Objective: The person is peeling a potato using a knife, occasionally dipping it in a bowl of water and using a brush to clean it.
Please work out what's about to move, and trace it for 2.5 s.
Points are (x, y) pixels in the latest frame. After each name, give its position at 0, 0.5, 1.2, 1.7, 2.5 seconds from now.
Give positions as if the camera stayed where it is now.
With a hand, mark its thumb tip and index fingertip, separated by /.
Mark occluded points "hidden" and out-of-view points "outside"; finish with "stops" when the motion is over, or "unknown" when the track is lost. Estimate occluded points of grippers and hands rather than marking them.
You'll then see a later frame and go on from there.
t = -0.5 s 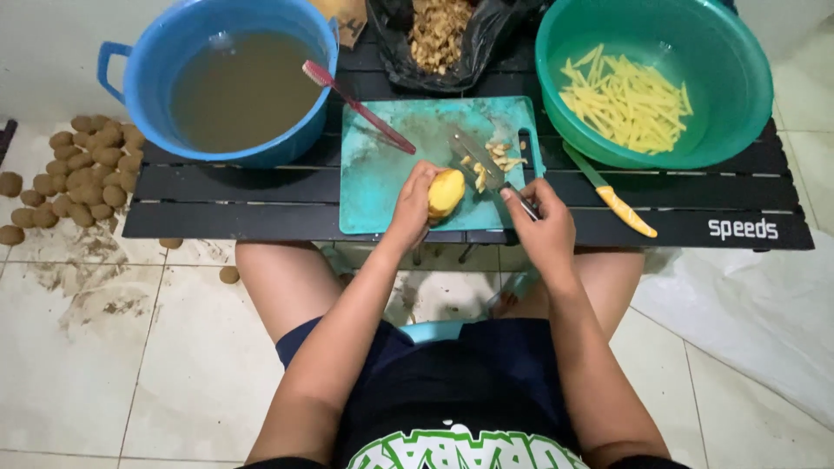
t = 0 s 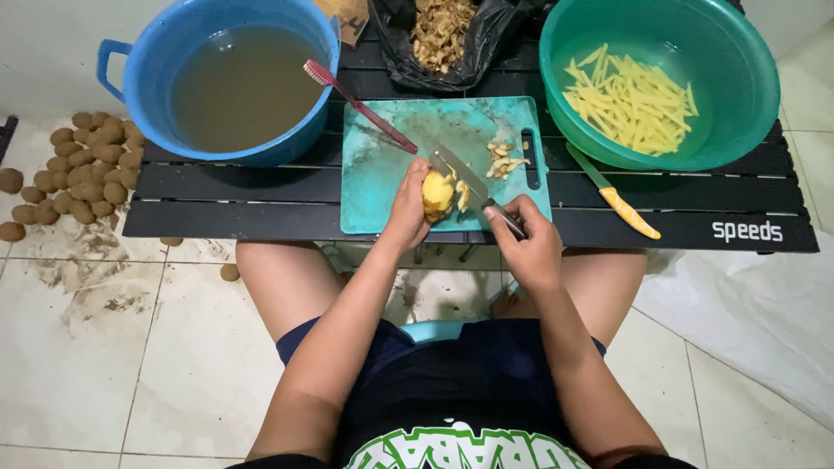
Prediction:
partly peeled potato: (438, 194) (434, 183) (423, 190) (433, 182) (435, 172)
black-handled kitchen knife: (477, 189) (496, 163) (456, 196) (475, 164) (461, 196)
left hand: (424, 165)/(431, 172) (429, 166)/(435, 167) (408, 156)/(429, 156) (420, 159)/(439, 166) (409, 155)/(434, 149)
right hand: (490, 213)/(500, 223) (512, 190)/(518, 205) (467, 216)/(481, 227) (491, 192)/(501, 205) (478, 218)/(492, 226)

